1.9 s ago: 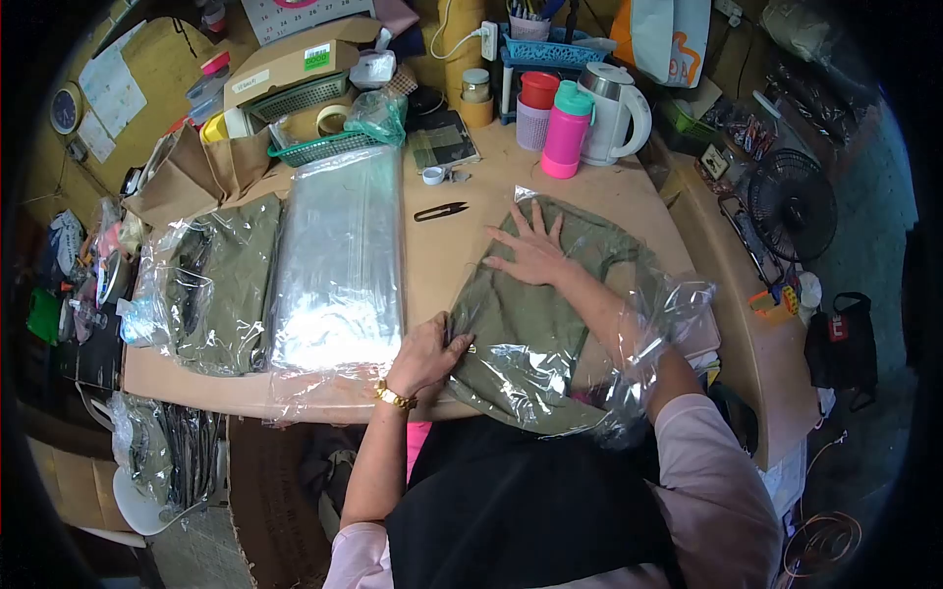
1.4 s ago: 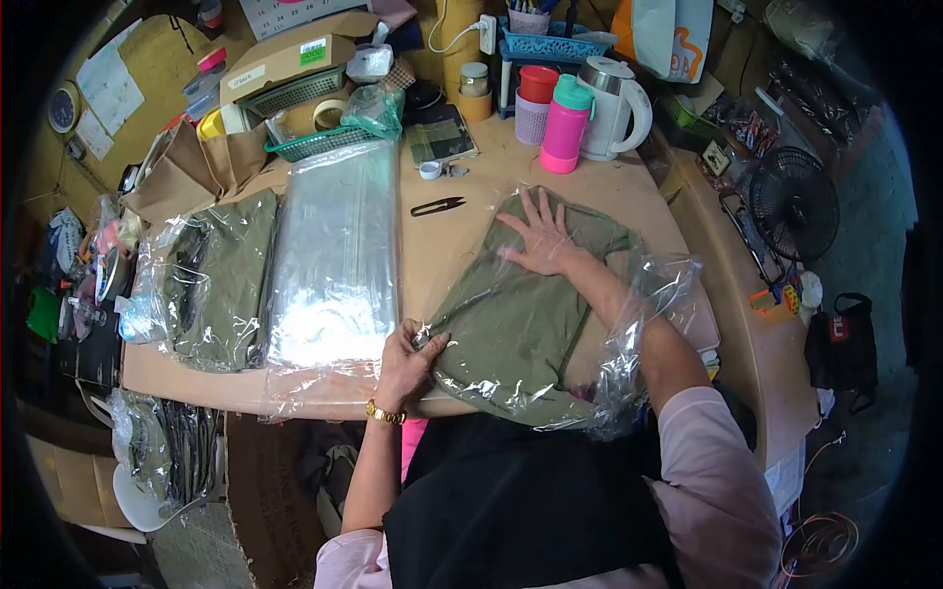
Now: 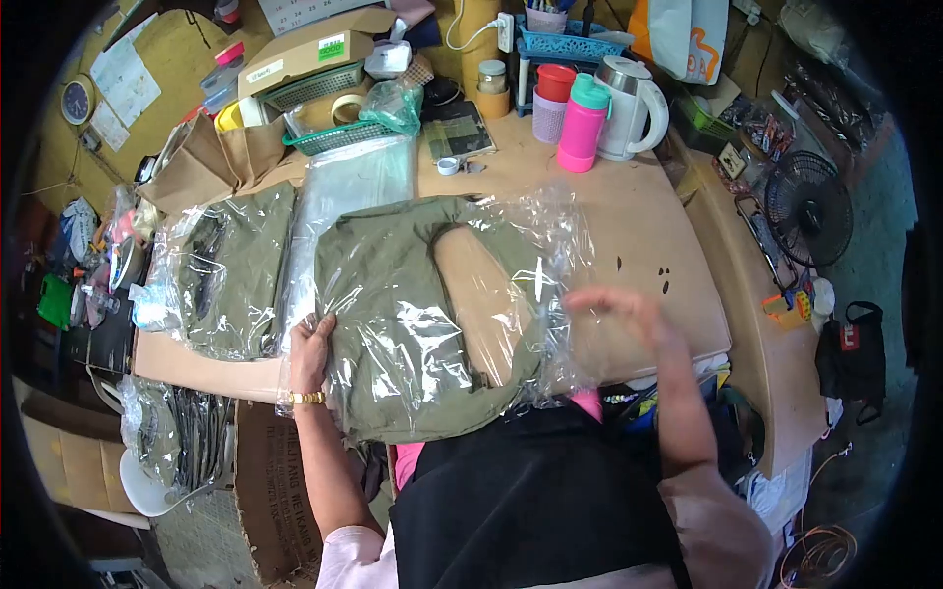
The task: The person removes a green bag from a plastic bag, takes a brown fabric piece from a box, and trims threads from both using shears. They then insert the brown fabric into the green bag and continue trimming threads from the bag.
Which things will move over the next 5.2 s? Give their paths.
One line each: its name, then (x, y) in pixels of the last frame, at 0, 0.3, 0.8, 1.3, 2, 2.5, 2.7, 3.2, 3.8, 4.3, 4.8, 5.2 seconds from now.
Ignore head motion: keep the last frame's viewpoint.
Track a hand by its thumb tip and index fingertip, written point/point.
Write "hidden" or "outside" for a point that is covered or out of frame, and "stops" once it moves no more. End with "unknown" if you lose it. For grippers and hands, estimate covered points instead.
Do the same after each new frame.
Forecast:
olive green fabric bag: (401, 321) (383, 306) (394, 321) (399, 316) (446, 337) (446, 339) (434, 338) (431, 335) (443, 329) (447, 337) (477, 329) (450, 317)
clear plastic bag: (449, 317) (499, 297) (453, 314) (465, 317) (507, 321) (498, 308) (483, 308) (479, 302) (505, 299) (512, 296) (528, 300) (496, 311)
left hand: (334, 312)/(339, 319) (319, 302)/(322, 312) (428, 298)/(395, 259) (448, 307)/(413, 270) (540, 257)/(530, 246) (416, 216)/(400, 207) (410, 218)/(406, 220) (386, 199)/(379, 183) (373, 209)/(348, 199) (380, 171)/(352, 170) (344, 184)/(362, 169) (560, 326)/(554, 275)
right hand: (582, 302)/(565, 295) (654, 262)/(645, 265) (581, 219)/(589, 194) (635, 255)/(628, 249) (619, 334)/(587, 308) (660, 243)/(655, 249) (663, 243)/(666, 250) (652, 251)/(663, 248) (659, 241)/(667, 238) (667, 224)/(677, 223) (705, 223)/(695, 228) (551, 310)/(556, 296)

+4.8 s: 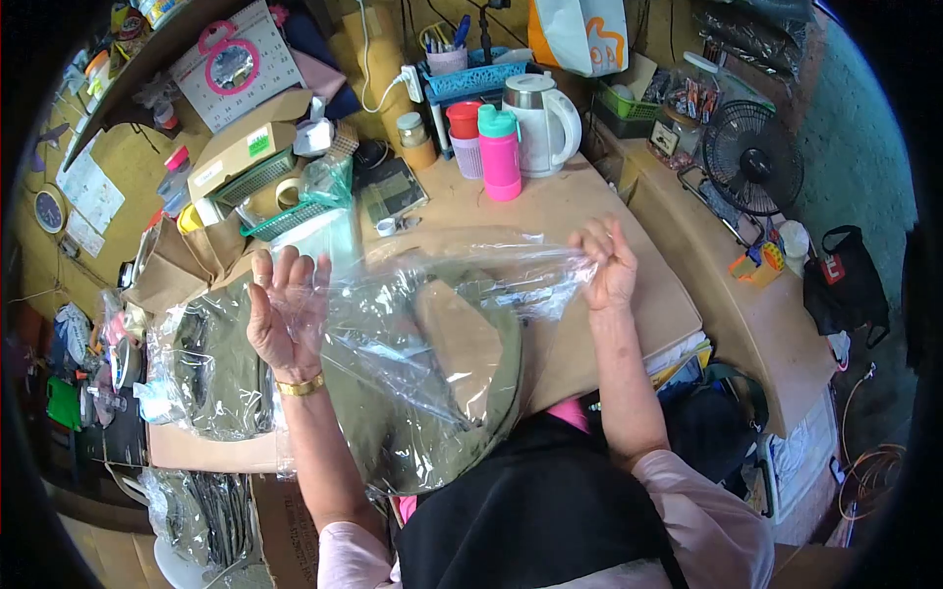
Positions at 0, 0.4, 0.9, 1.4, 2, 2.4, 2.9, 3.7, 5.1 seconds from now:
clear plastic bag: (435, 346) (430, 357) (430, 359) (429, 362) stops
left hand: (263, 288)/(277, 271) (496, 357)/(478, 313) (481, 367)/(476, 324) (470, 372)/(475, 345) (478, 361)/(480, 366) (466, 358)/(470, 369) (476, 355)/(479, 333) (473, 371)/(477, 350) (467, 361)/(474, 353)
right hand: (617, 219)/(607, 228) (477, 346)/(479, 332) (488, 347)/(494, 345) (494, 345)/(505, 341) (503, 327)/(512, 321) (513, 307)/(512, 301) (502, 363)/(493, 364) (487, 331)/(487, 321) (479, 326)/(466, 315)

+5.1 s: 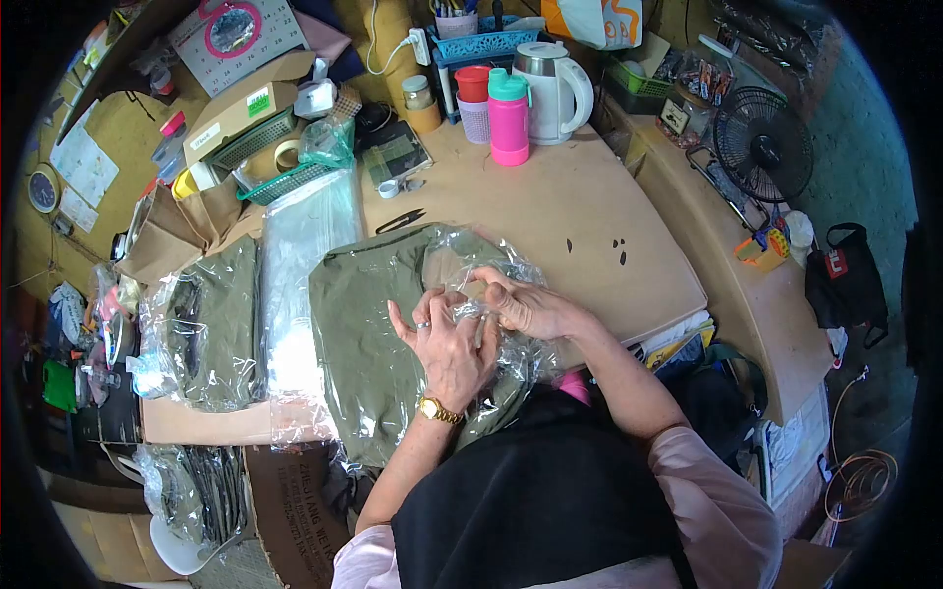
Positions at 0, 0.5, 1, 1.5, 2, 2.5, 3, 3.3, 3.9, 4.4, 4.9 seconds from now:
left hand: (474, 324)/(482, 315) (489, 328)/(481, 326) (496, 326)/(490, 319) (486, 329)/(491, 319) (489, 323)/(484, 319) (489, 342)/(474, 343) (504, 333)/(489, 318) (492, 332)/(481, 296) (491, 327)/(491, 324) (497, 328)/(493, 320) (494, 332)/(484, 319)
right hand: (491, 285)/(473, 277) (484, 281)/(458, 291) (486, 291)/(456, 279) (503, 267)/(461, 288) (488, 287)/(483, 294) (518, 269)/(521, 264) (478, 317)/(483, 313) (499, 305)/(504, 308) (515, 331)/(510, 323) (503, 307)/(508, 302) (508, 321)/(512, 316)

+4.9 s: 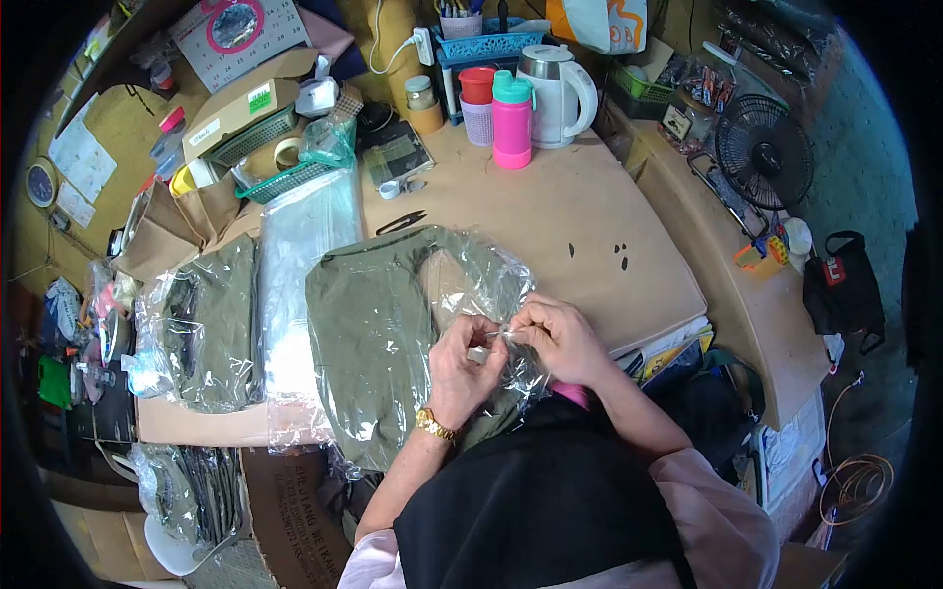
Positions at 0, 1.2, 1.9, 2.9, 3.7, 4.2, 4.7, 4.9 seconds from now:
olive green fabric bag: (390, 345) (400, 334) (397, 329) (430, 332) (426, 328) (416, 301) (418, 324) (410, 325)
clear plastic bag: (427, 334) (445, 327) (455, 303) (483, 325) (477, 322) (462, 297) (463, 309) (453, 308)
left hand: (499, 338)/(489, 324) (439, 345)/(407, 315) (438, 340)/(407, 311) (395, 381)/(346, 345) (446, 334)/(422, 301) (321, 204)/(298, 197) (377, 262)/(348, 241) (363, 360)/(321, 352)
right hand: (513, 326)/(517, 322) (559, 290)/(571, 269) (607, 161)/(609, 155) (629, 200)/(633, 174) (506, 214)/(513, 188) (497, 338)/(475, 288) (505, 401)/(487, 366) (409, 335)/(388, 320)

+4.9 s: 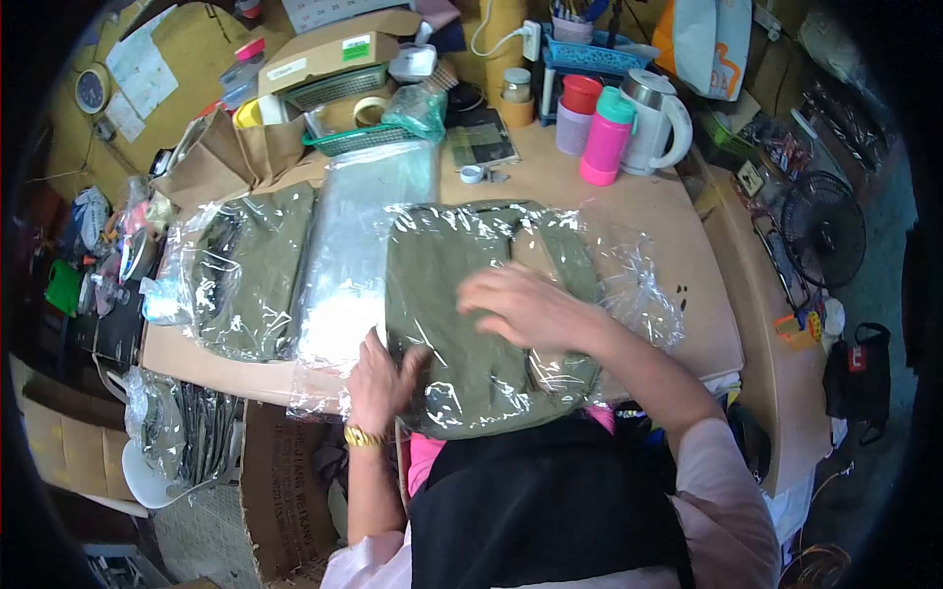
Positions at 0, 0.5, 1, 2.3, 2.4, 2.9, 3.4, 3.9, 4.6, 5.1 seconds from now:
olive green fabric bag: (469, 317) (483, 333) (105, 236) (259, 279) stops
clear plastic bag: (516, 309) (497, 334) (112, 243) (237, 272) stops
green bag with dark brown lining: hidden hidden hidden (293, 475) (293, 475) (322, 473) (314, 454) (189, 465) (277, 420) (397, 389)
left hand: (421, 344)/(374, 325) (430, 413)/(398, 397) (98, 350)/(85, 338) (324, 445)/(320, 440) (365, 454)/(360, 447) (377, 465)/(369, 461) (360, 448)/(354, 451) (208, 515)/(191, 470) (261, 375)/(252, 357) (467, 372)/(457, 362)
right hand: (484, 331)/(466, 311) (414, 239)/(395, 243) (169, 51)/(166, 53) (291, 420)/(269, 412) (291, 419)/(271, 414) (297, 418)/(278, 415) (286, 417)/(276, 409) (276, 455)/(260, 445) (404, 239)/(405, 242) (479, 210)/(479, 200)

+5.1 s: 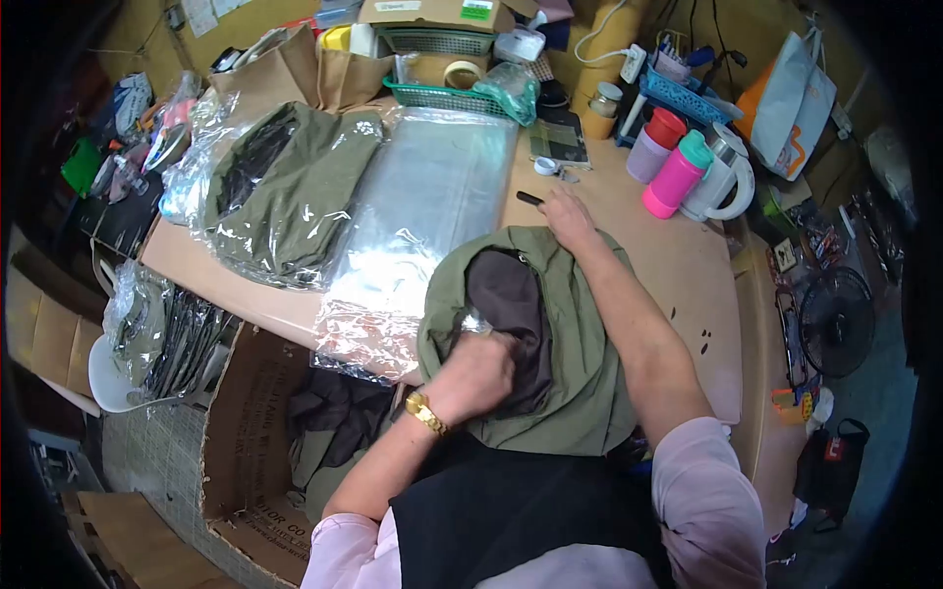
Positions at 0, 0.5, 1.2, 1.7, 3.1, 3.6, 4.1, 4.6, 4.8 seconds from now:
green bag with dark brown lining: (528, 336) (571, 330) (581, 331) (603, 317) (581, 382) (624, 383) stops
black thread snips: (533, 200) (605, 301) (612, 301) (646, 269) (519, 332) (558, 314) (520, 335) (536, 329) (550, 332)
left hand: (512, 352)/(501, 340) (534, 300)/(534, 286) (449, 301)/(435, 290) (497, 243)/(507, 240) (490, 314)/(487, 298) (486, 326)/(482, 295) (474, 314)/(481, 302) (465, 319)/(477, 336) (465, 318)/(486, 330)
right hand: (548, 202)/(549, 192) (611, 270)/(582, 277) (622, 282)/(610, 259) (620, 270)/(625, 246) (510, 329)/(509, 311) (525, 316)/(543, 308) (517, 332)/(522, 321) (516, 329)/(521, 319) (518, 322)/(526, 324)

